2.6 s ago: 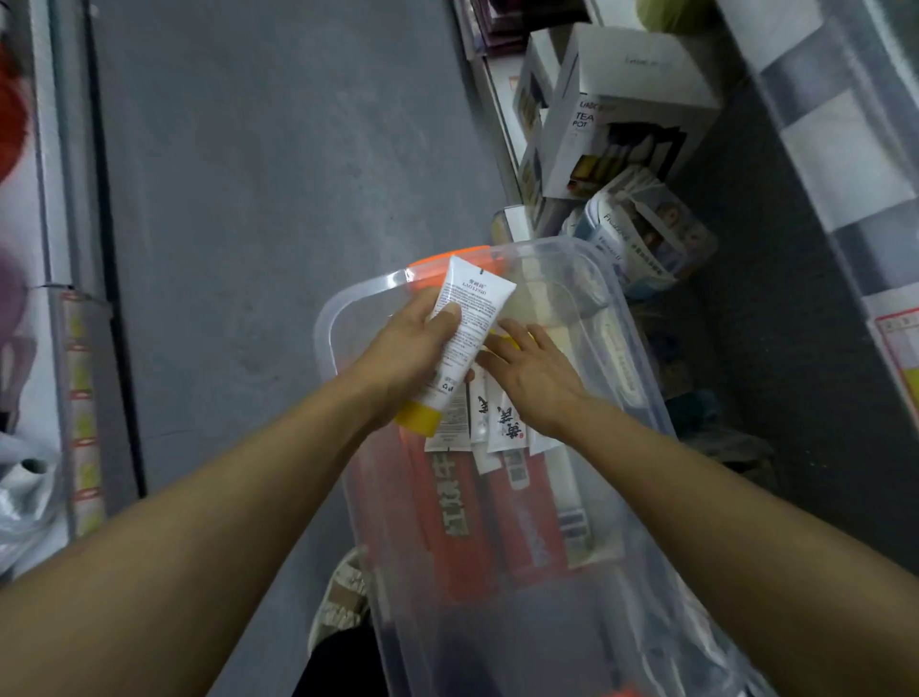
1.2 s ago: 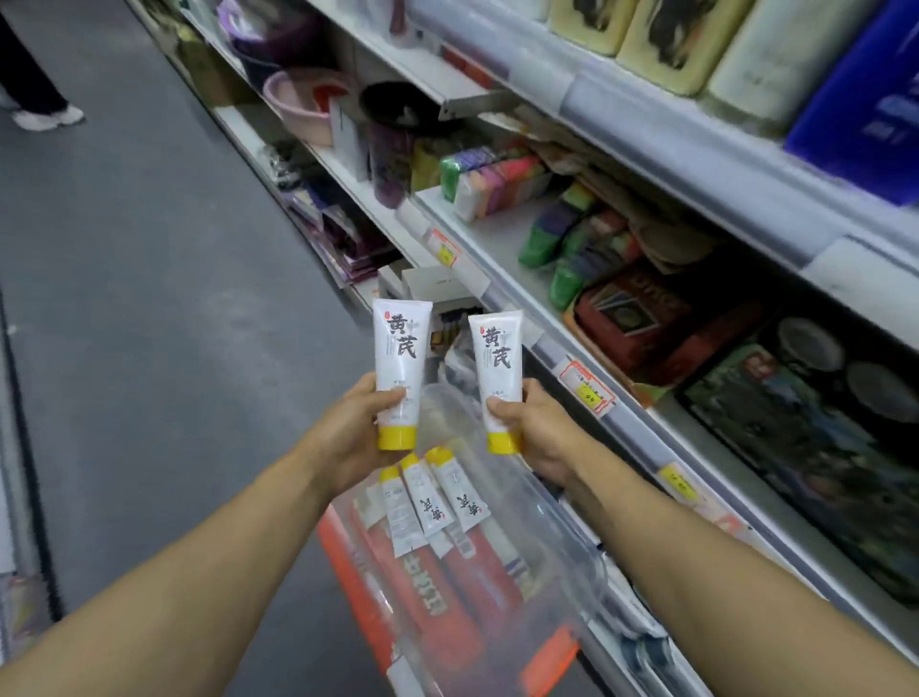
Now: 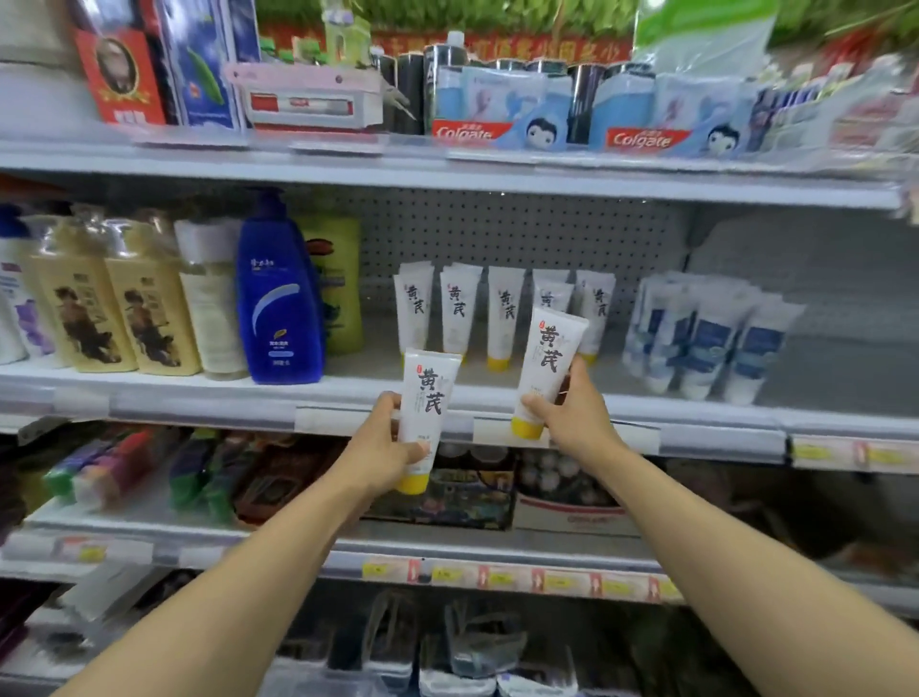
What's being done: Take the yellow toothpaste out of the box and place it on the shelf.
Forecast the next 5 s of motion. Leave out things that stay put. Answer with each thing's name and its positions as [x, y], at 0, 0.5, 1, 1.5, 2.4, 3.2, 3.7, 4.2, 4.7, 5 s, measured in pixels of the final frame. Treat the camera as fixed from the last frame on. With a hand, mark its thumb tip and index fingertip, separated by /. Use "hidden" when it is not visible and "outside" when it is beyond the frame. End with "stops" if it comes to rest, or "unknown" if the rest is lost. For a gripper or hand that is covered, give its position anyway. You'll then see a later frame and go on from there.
white tube with yellow cap: [425, 417] [521, 336] [543, 331] [596, 341] [611, 338] stops
white tube with yellow cap: [547, 371] [606, 326] [594, 331] [597, 321] stops
left hand: [429, 439]/[421, 402] [528, 355]/[525, 322] [556, 346]/[549, 317] [606, 360]/[597, 322] [514, 391]/[509, 353] outside/[93, 670] outside outside outside outside
right hand: [527, 391]/[549, 359] [598, 342]/[622, 320] [593, 358]/[618, 334] [642, 393]/[656, 362] [577, 444]/[588, 396] outside/[266, 633] outside outside outside outside

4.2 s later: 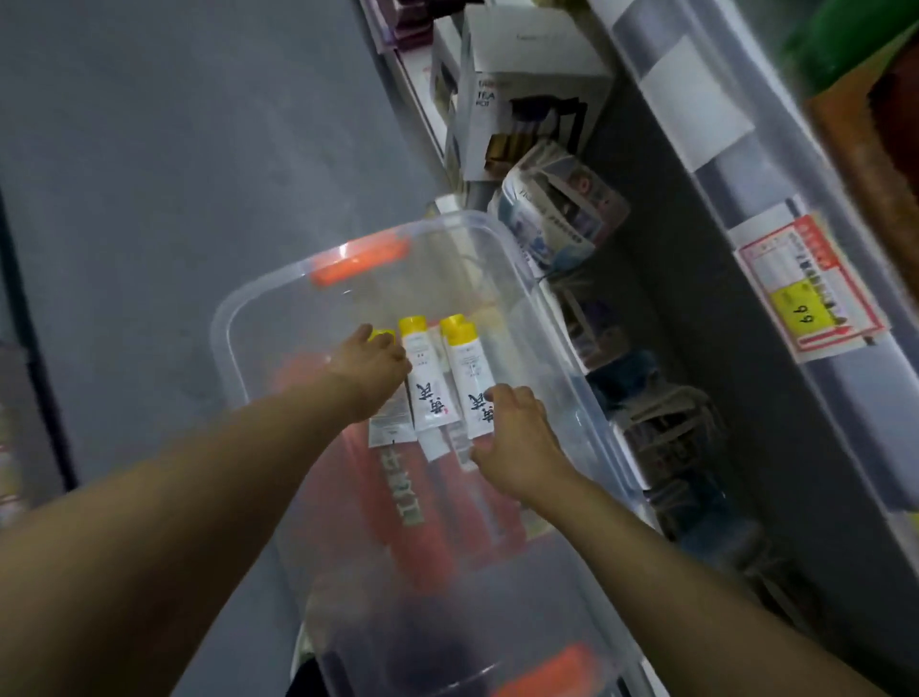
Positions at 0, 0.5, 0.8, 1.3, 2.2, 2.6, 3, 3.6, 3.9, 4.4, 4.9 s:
white tube with yellow cap: [389, 402] [365, 402] [379, 337] [355, 290] hidden hidden hidden hidden hidden hidden hidden
white tube with yellow cap: [472, 379] [469, 378] [472, 379] [460, 347] [500, 149] hidden hidden hidden hidden hidden hidden
left hand: [384, 374]/[401, 364] [362, 369]/[375, 354] [350, 342]/[347, 314] [353, 350]/[314, 296] outside unknown
right hand: [475, 442]/[484, 391] [484, 420]/[474, 366] [498, 391]/[473, 354] [486, 390]/[478, 374] [467, 224]/[444, 200] unknown

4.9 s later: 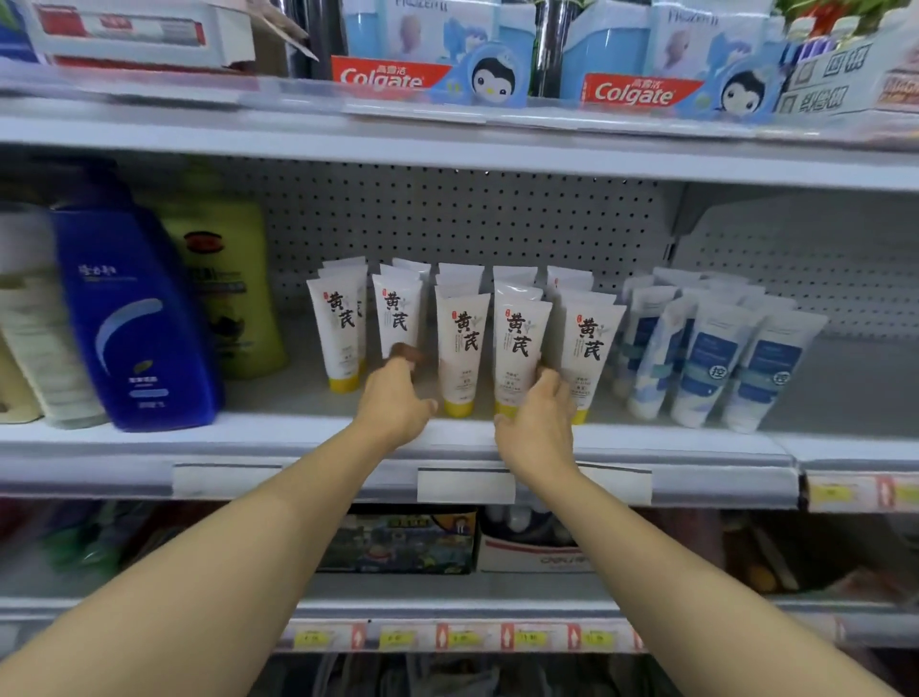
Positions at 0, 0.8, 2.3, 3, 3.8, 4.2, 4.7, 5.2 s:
left hand: [437, 401]/[416, 360] outside outside outside outside outside outside outside
right hand: [503, 414]/[533, 376] outside/[126, 659] outside outside outside outside outside outside

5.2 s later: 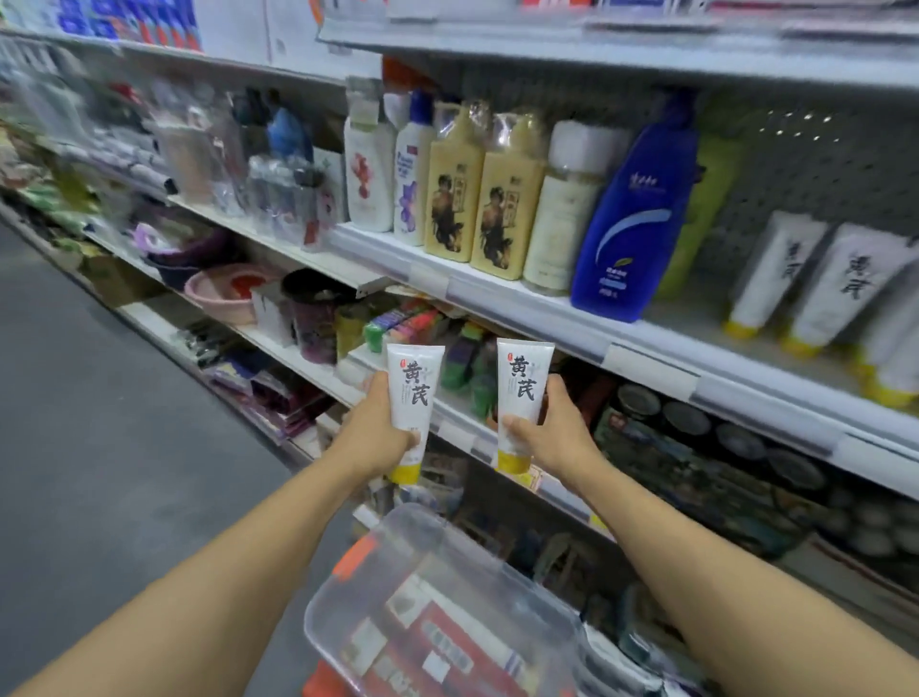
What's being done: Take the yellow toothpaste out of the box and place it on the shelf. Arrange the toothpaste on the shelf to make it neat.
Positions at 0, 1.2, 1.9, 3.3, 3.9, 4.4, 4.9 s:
white tube with yellow cap: [412, 410] [779, 296] stops
white tube with yellow cap: [520, 402] [884, 317] [854, 310] stops
left hand: [417, 433]/[403, 379] [778, 322]/[768, 278] [774, 328]/[762, 287] [812, 316]/[809, 254] [844, 228]/[815, 198] [802, 196]/[808, 186] [804, 206]/[792, 208]
right hand: [504, 415]/[525, 383] [857, 327]/[897, 321] [820, 346]/[865, 324] outside outside outside [905, 210]/[893, 212]

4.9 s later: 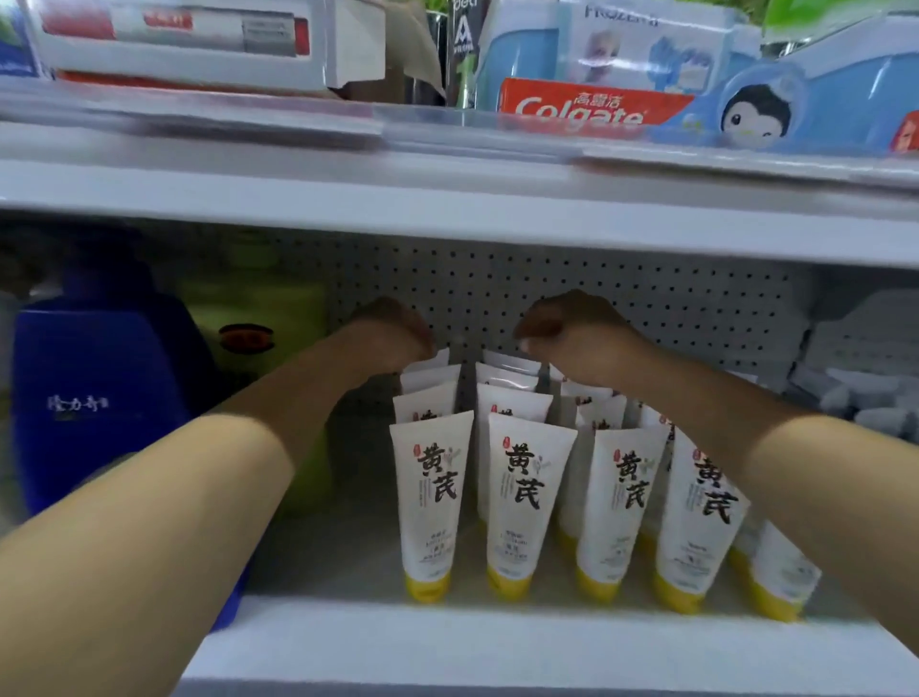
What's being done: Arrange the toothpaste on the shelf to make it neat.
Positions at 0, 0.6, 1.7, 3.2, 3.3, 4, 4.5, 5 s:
white tube with yellow cap: [431, 503] [431, 503] [431, 503] [434, 506] [430, 513] [421, 524] stops
white tube with yellow cap: [521, 503] [521, 503] [521, 503] [520, 505] [518, 509] [519, 528] stops
white tube with yellow cap: [429, 378] [429, 378] [429, 378] [449, 394] stops
left hand: [429, 346]/[423, 344] [429, 367]/[418, 358] [436, 360]/[428, 357] [439, 452]/[443, 443] [430, 455]/[440, 447] [427, 414]/[436, 411] [435, 422]/[436, 414] [428, 424]/[432, 418]
right hand: [519, 340]/[512, 340] [507, 360]/[520, 364] [491, 379]/[494, 376] [509, 451]/[539, 463] [508, 455]/[512, 456] [524, 383]/[518, 395] [511, 425]/[507, 421] [507, 427]/[505, 425]

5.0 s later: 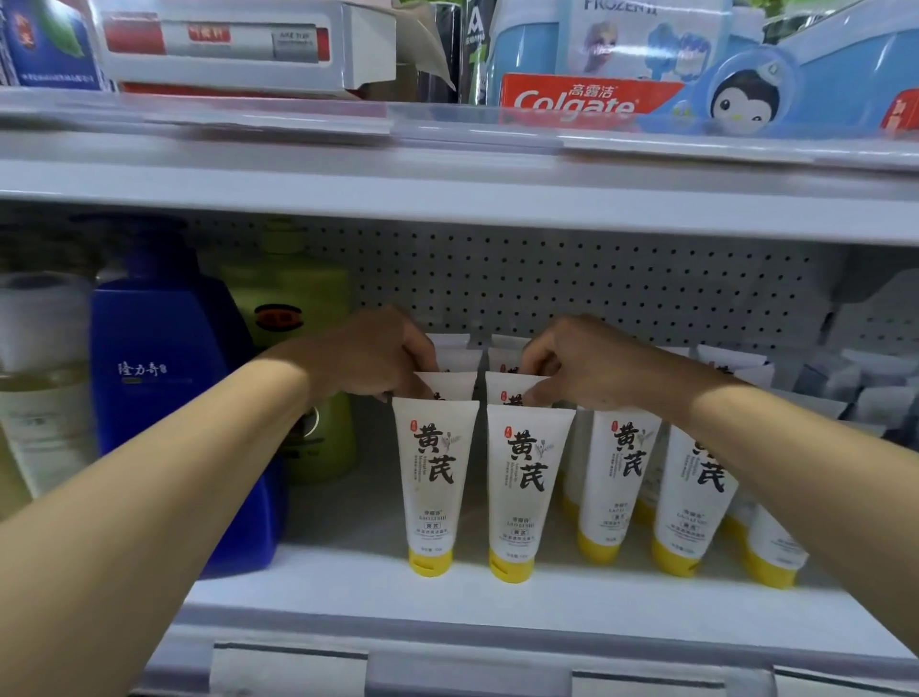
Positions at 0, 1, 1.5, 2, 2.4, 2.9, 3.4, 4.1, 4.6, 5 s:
white tube with yellow cap: [458, 361] [458, 361] [445, 359] [448, 360] [439, 360] stops
white tube with yellow cap: [449, 341] [449, 341] [449, 341] [449, 341] [439, 339] [439, 339] [442, 339] [459, 342] [475, 344] [475, 344]
white tube with yellow cap: [508, 341] [508, 341] [508, 341] [508, 341] [508, 344] [499, 343] [497, 343] [532, 342] hidden hidden
left hand: [440, 395]/[443, 389] [434, 339]/[444, 331] [438, 371]/[442, 357] [442, 360]/[446, 349] [425, 314]/[440, 315] [422, 317]/[435, 317] [429, 328]/[438, 326] [515, 321]/[519, 331] [636, 438]/[622, 430] [627, 453]/[618, 429]
right hand: [514, 399]/[511, 397] [528, 332]/[519, 328] [514, 366]/[512, 364] [519, 322]/[514, 325] [510, 348]/[518, 343] [506, 345]/[509, 343] [503, 338]/[501, 329] [670, 334]/[650, 341] [701, 447]/[736, 453] [706, 452]/[701, 446]

